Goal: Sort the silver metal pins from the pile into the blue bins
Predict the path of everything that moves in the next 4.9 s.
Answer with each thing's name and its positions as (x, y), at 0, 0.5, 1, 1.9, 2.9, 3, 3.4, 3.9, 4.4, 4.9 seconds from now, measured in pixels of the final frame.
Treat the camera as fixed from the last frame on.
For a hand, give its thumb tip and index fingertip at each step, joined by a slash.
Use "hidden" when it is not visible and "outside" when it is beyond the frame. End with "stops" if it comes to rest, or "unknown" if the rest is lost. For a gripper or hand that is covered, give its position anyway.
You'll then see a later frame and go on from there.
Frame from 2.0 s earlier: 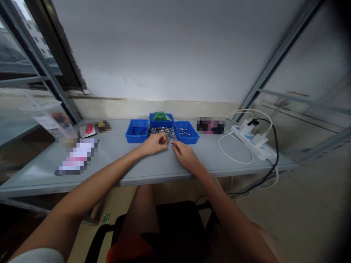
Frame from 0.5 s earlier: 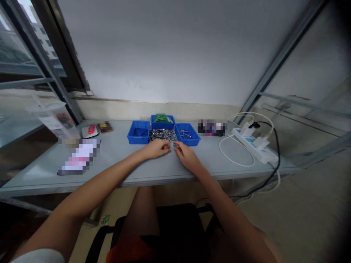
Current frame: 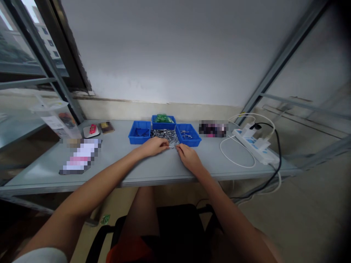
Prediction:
silver metal pin: (173, 148) (173, 147) (173, 148) hidden (167, 145) (168, 144) (166, 145) (166, 149) stops
left hand: (169, 148)/(169, 149) (168, 148)/(168, 150) (168, 148)/(168, 149) (168, 142)/(168, 142) (166, 146)/(167, 145) (166, 145)/(166, 146) (165, 147)/(166, 147) (163, 149)/(163, 149) (161, 153)/(162, 154) (161, 149)/(161, 149)
right hand: (178, 148)/(176, 149) (178, 148)/(175, 149) (177, 149)/(174, 150) (165, 146)/(165, 150) (168, 144)/(168, 147) (168, 144)/(168, 147) (168, 146)/(167, 148) (168, 147)/(168, 150) (166, 152)/(166, 154) (166, 151)/(165, 153)

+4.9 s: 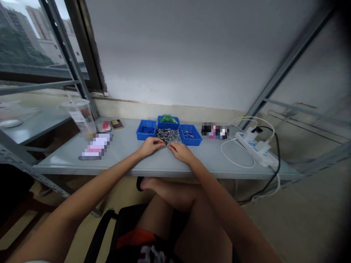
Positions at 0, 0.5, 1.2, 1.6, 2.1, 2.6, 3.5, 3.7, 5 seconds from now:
left hand: (165, 145)/(165, 145) (166, 145)/(167, 144) (166, 146)/(166, 147) (164, 145)/(165, 145) (164, 144)/(164, 145) (165, 144)/(164, 145) (164, 143)/(163, 145) (164, 144)/(163, 146) (159, 160)/(171, 146)
right hand: (169, 147)/(168, 149) (169, 147)/(167, 146) (171, 145)/(170, 145) (171, 146)/(169, 146) (172, 144)/(170, 145) (173, 144)/(171, 146) (176, 147)/(170, 146) (185, 139)/(180, 135) (171, 156)/(166, 153)

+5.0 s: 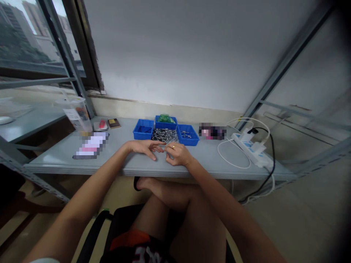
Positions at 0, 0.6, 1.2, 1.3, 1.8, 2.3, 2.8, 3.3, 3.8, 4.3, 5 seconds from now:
left hand: (156, 160)/(168, 146) (162, 142)/(163, 142) (166, 145)/(164, 145) (168, 146)/(165, 147) (170, 156)/(171, 152) (167, 158)/(166, 158) (160, 153)/(168, 143) (141, 147)/(142, 141) (168, 162)/(175, 150) (157, 162)/(164, 153) (164, 148)/(166, 147)
right hand: (167, 155)/(163, 152) (161, 148)/(157, 147) (170, 151)/(167, 151) (170, 151)/(167, 153) (172, 148)/(170, 134) (164, 151)/(158, 136) (180, 140)/(178, 140) (203, 148)/(194, 150) (190, 144)/(185, 147) (179, 157)/(175, 156) (174, 148)/(169, 146)

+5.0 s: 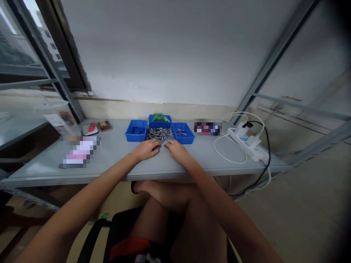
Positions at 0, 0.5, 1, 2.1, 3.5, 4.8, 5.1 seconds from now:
right hand: (170, 148)/(164, 147) (167, 144)/(162, 142) stops

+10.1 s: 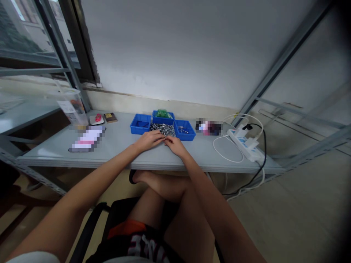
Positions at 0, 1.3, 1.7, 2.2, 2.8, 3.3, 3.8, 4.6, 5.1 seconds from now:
right hand: (165, 141)/(163, 142) (168, 136)/(167, 137) stops

